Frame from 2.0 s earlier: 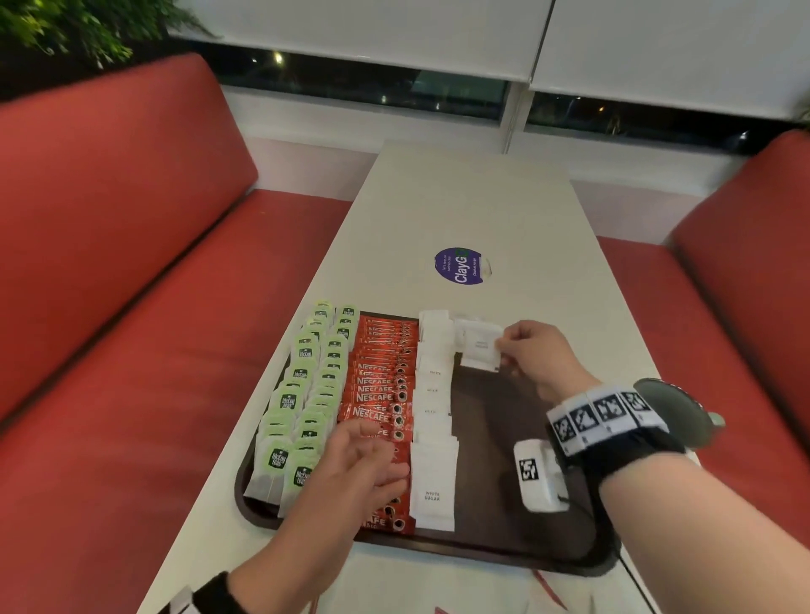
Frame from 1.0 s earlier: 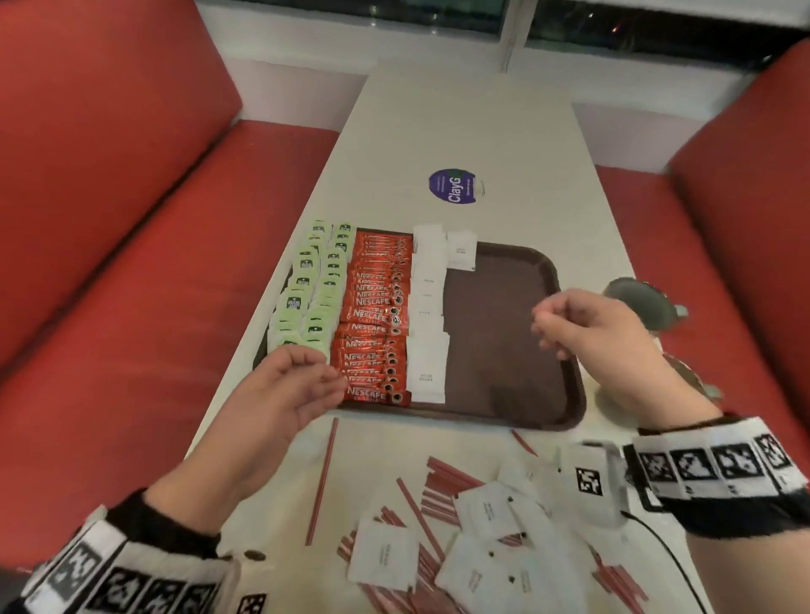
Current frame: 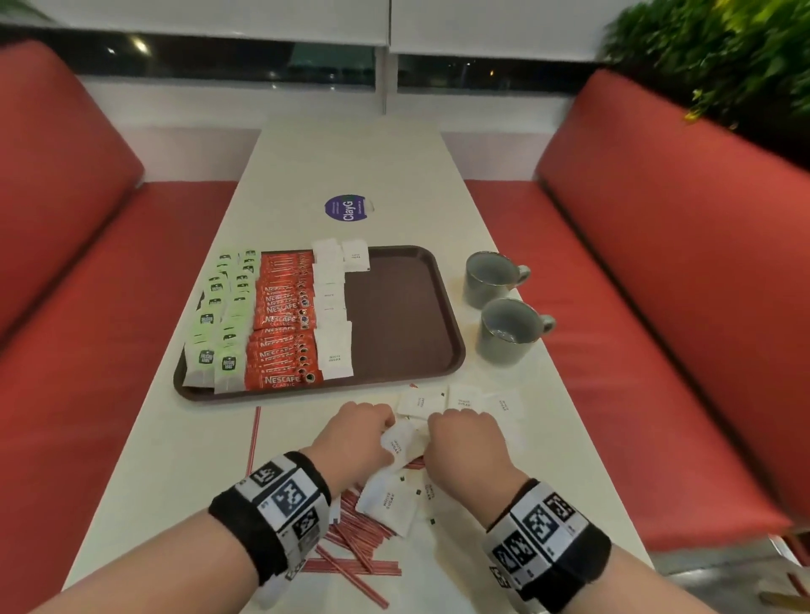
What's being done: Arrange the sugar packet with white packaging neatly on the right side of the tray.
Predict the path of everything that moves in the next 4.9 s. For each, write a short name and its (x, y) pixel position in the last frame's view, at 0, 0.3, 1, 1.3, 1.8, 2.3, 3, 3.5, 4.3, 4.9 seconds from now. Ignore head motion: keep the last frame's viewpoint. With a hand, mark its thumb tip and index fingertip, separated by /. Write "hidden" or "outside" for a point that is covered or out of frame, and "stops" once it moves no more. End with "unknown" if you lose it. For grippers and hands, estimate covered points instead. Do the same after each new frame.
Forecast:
white sugar packet: hidden (444, 409) (371, 391) (359, 393) (343, 287) (356, 258) (347, 245) (347, 245) (347, 245) hidden
white sugar packet: (402, 441) (392, 435) (369, 399) (359, 398) (310, 333) (277, 328) (294, 301) (338, 263) (356, 269) (356, 269)
left hand: (391, 450)/(394, 423) (388, 424)/(379, 425) (381, 389)/(394, 376) (373, 383)/(375, 370) (300, 303)/(315, 307) (268, 315)/(277, 302) (286, 290)/(290, 275) (292, 279)/(294, 272) (257, 316)/(261, 310) (406, 395)/(415, 393)
right hand: (442, 437)/(438, 440) (456, 405)/(454, 414) (392, 419)/(384, 418) (382, 397)/(384, 388) (357, 293)/(358, 292) (367, 256)/(367, 252) (314, 281)/(316, 286) (348, 258)/(350, 259) (370, 256)/(370, 264) (504, 397)/(501, 379)

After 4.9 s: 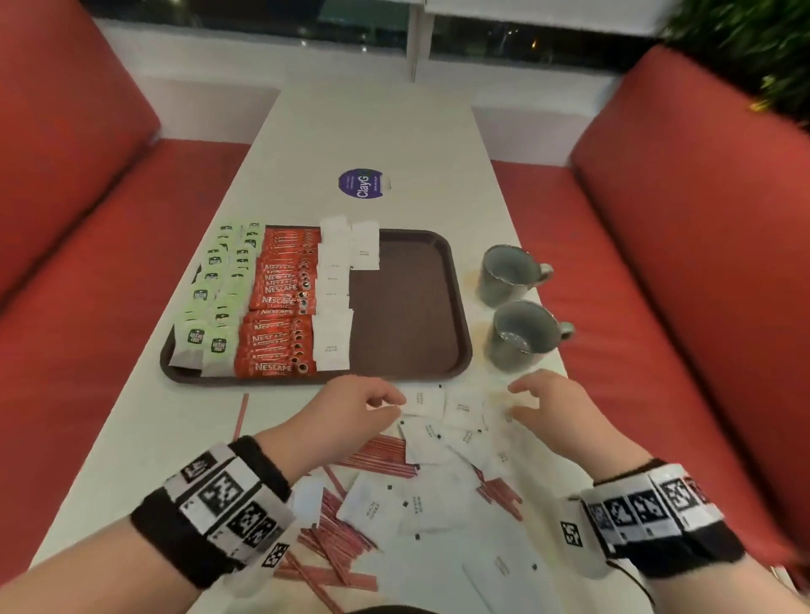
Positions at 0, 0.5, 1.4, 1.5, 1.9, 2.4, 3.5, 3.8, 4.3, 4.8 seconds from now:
white sugar packet: (501, 411) (498, 424) (556, 430) (552, 434) (492, 379) (373, 264) (353, 252) (353, 252) hidden hidden
white sugar packet: (423, 400) (423, 400) (460, 405) (455, 407) (374, 366) (313, 315) (343, 280) (377, 268) (365, 281) (364, 280)
left hand: (401, 400)/(411, 398) (454, 436)/(441, 445) (473, 411)/(469, 392) (465, 396)/(459, 396) (362, 356)/(375, 353) (291, 302)/(293, 303) (320, 277)/(317, 262) (274, 294)/(273, 287) (247, 312)/(247, 308) (347, 356)/(353, 355)
right hand: (508, 409)/(508, 388) (516, 441)/(497, 410) (561, 445)/(578, 443) (558, 445)/(571, 446) (499, 382)/(494, 384) (384, 253)/(383, 250) (356, 281)/(364, 284) (387, 275)/(388, 271) (371, 282)/(382, 288) (493, 393)/(498, 385)

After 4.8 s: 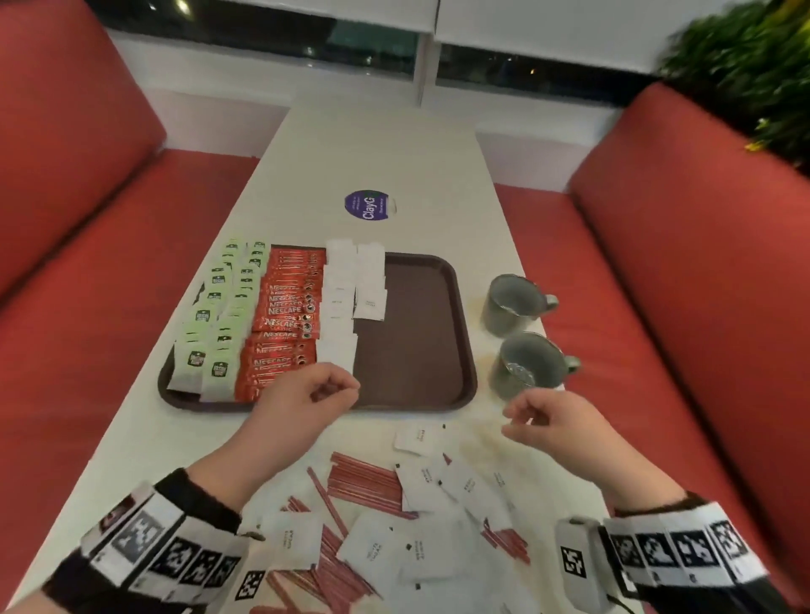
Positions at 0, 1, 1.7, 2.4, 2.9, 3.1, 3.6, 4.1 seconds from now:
white sugar packet: (471, 489) (517, 511) (545, 464) (377, 289) (360, 310) (356, 304) (356, 304) hidden
white sugar packet: (424, 481) (478, 477) (383, 439) (289, 374) (286, 373) (288, 368) (338, 328) (368, 328)
left hand: (355, 388)/(361, 387) (466, 481)/(467, 467) (382, 434)/(394, 430) (284, 369)/(298, 357) (278, 368)/(290, 356) (281, 364)/(294, 351) (316, 344)/(316, 333) (258, 386)/(259, 377)
right hand: (501, 430)/(507, 422) (513, 504)/(517, 467) (550, 447)/(546, 455) (400, 293)/(397, 295) (374, 301)/(373, 302) (374, 287)/(376, 290) (350, 331)/(357, 336) (379, 328)/(384, 332)

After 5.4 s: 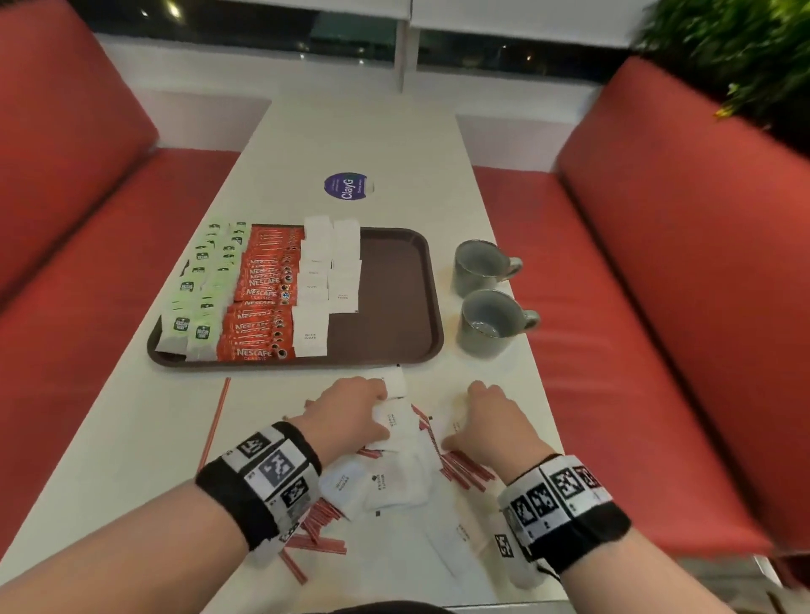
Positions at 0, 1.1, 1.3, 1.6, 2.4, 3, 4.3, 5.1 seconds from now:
white sugar packet: (449, 427) (354, 309) (343, 301) (336, 305) hidden hidden hidden hidden
white sugar packet: (395, 424) (290, 327) (273, 318) (264, 315) (343, 306) (340, 321) stops
white sugar packet: hidden (390, 431) (390, 431) (390, 431) (390, 431) (390, 431) (391, 430) (386, 325)
white sugar packet: (389, 381) (389, 381) (389, 381) (389, 381) (389, 381) (389, 381) (387, 384) (314, 366)
left hand: (386, 428)/(386, 397) (271, 331)/(276, 331) (255, 322)/(261, 318) (248, 319)/(250, 315) (254, 324)/(256, 319) (212, 350)/(215, 343) (374, 391)/(369, 375) (300, 351)/(307, 351)
right hand: (442, 441)/(468, 402) (374, 306)/(367, 309) (359, 293)/(351, 294) (353, 303)/(350, 298) (357, 307)/(362, 307) (351, 315)/(359, 323) (393, 451)/(404, 414) (385, 319)/(379, 318)

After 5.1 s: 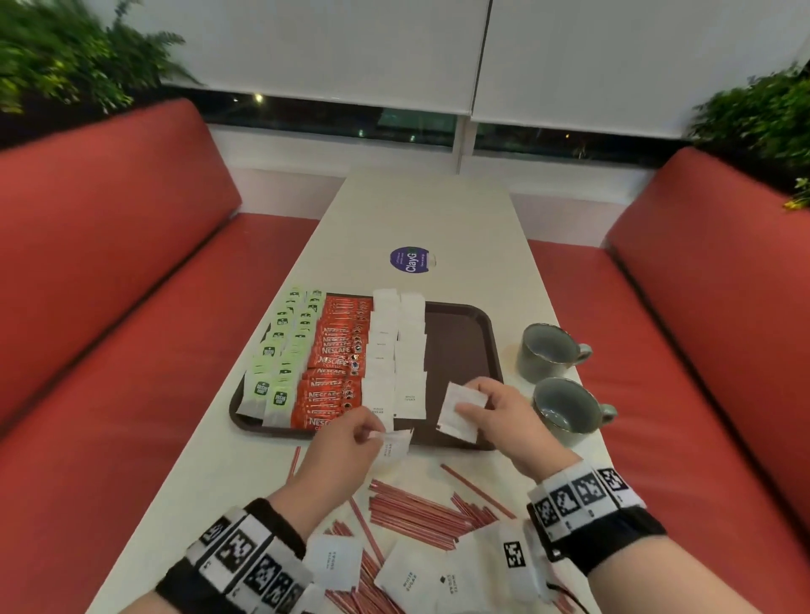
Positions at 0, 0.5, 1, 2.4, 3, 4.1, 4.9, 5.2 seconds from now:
white sugar packet: (462, 411) (412, 404) (416, 405) (407, 407) (407, 407) hidden hidden hidden
white sugar packet: (391, 448) (378, 391) (382, 410) (375, 411) (375, 411) hidden hidden hidden
white sugar packet: (332, 561) (332, 561) (332, 561) (337, 559) (291, 519) (377, 405) (386, 416) (384, 412)
white sugar packet: (410, 579) (410, 579) (410, 579) (407, 576) (407, 550) (418, 407) (413, 412) (410, 408)
left hand: (378, 432)/(385, 433) (371, 368)/(383, 365) (398, 391)/(402, 395) (333, 566)/(349, 514) (289, 516)/(292, 524) (377, 369)/(390, 376) (376, 413)/(394, 402) (378, 415)/(390, 401)
right hand: (461, 404)/(456, 404) (414, 399)/(413, 384) (428, 410)/(425, 391) outside/(410, 548) (410, 554)/(424, 569) (422, 408)/(430, 415) (411, 415)/(430, 410) (419, 393)/(437, 403)

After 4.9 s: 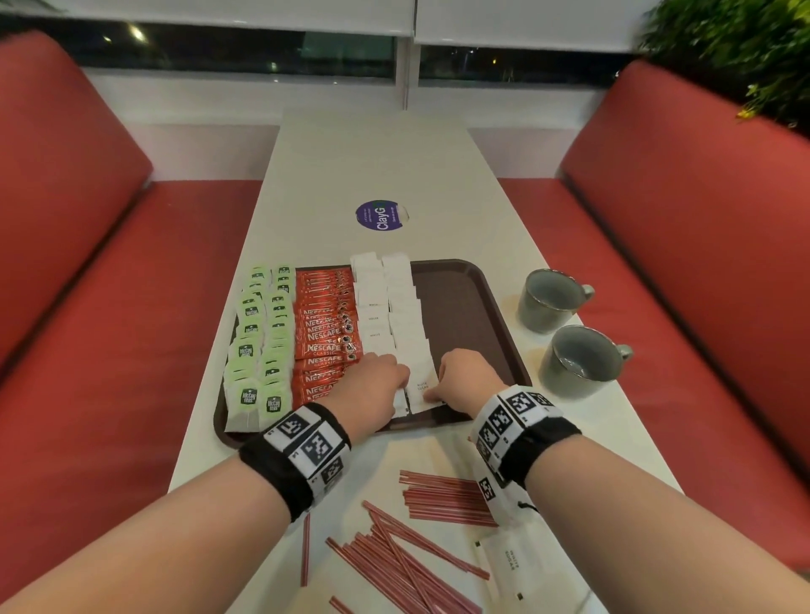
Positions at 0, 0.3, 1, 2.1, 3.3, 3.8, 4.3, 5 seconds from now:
white sugar packet: hidden hidden (545, 525) (555, 527) (445, 420) (463, 389) (452, 383) (428, 392)
small bunch of white sugar packets: hidden outside (628, 611) (619, 605) (494, 430) (497, 394) (484, 388) (506, 395)
left hand: (387, 397)/(403, 380) (390, 399)/(399, 381) (539, 529)/(544, 485) (546, 552)/(572, 479) (423, 400)/(417, 401) (376, 366)/(377, 343) (405, 361)/(399, 343) (412, 375)/(420, 372)
right hand: (424, 392)/(444, 382) (436, 370)/(456, 376) (601, 604)/(620, 550) (586, 559)/(591, 539) (481, 431)/(464, 418) (483, 399)/(475, 395) (472, 392)/(463, 385) (500, 401)/(492, 390)

